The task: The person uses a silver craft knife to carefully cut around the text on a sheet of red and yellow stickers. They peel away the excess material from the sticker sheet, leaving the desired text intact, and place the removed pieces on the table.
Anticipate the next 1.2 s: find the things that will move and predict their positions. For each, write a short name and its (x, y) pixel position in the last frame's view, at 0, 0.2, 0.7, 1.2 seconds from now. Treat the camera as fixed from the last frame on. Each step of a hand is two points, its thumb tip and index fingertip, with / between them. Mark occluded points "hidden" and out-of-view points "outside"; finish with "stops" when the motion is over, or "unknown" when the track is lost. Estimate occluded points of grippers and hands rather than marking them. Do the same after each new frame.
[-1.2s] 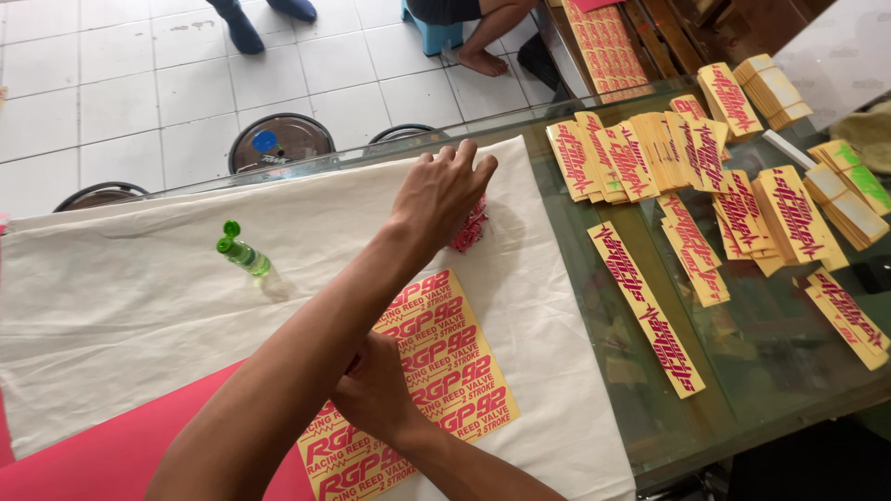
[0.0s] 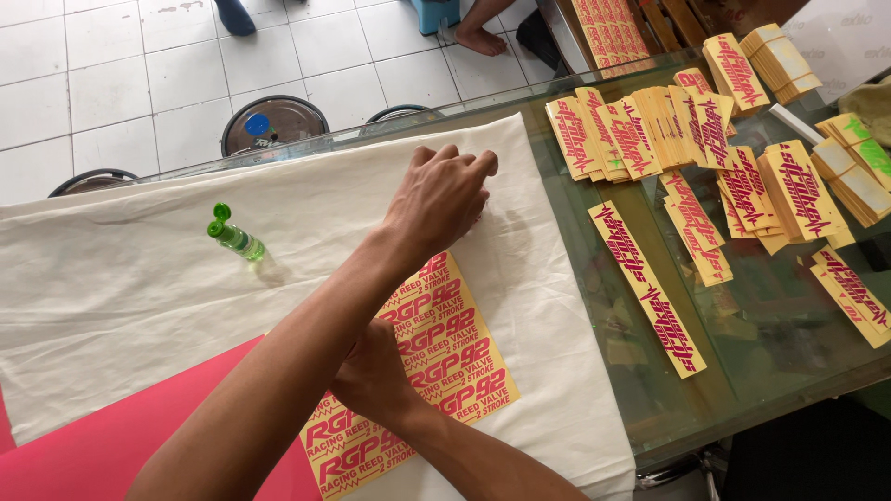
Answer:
left hand: (475, 187)/(485, 177) (474, 185)/(482, 182) (469, 209)/(479, 187) (452, 212)/(454, 212)
right hand: (317, 353)/(358, 356) (317, 353)/(359, 356) (322, 360)/(358, 360) (319, 352)/(335, 355)

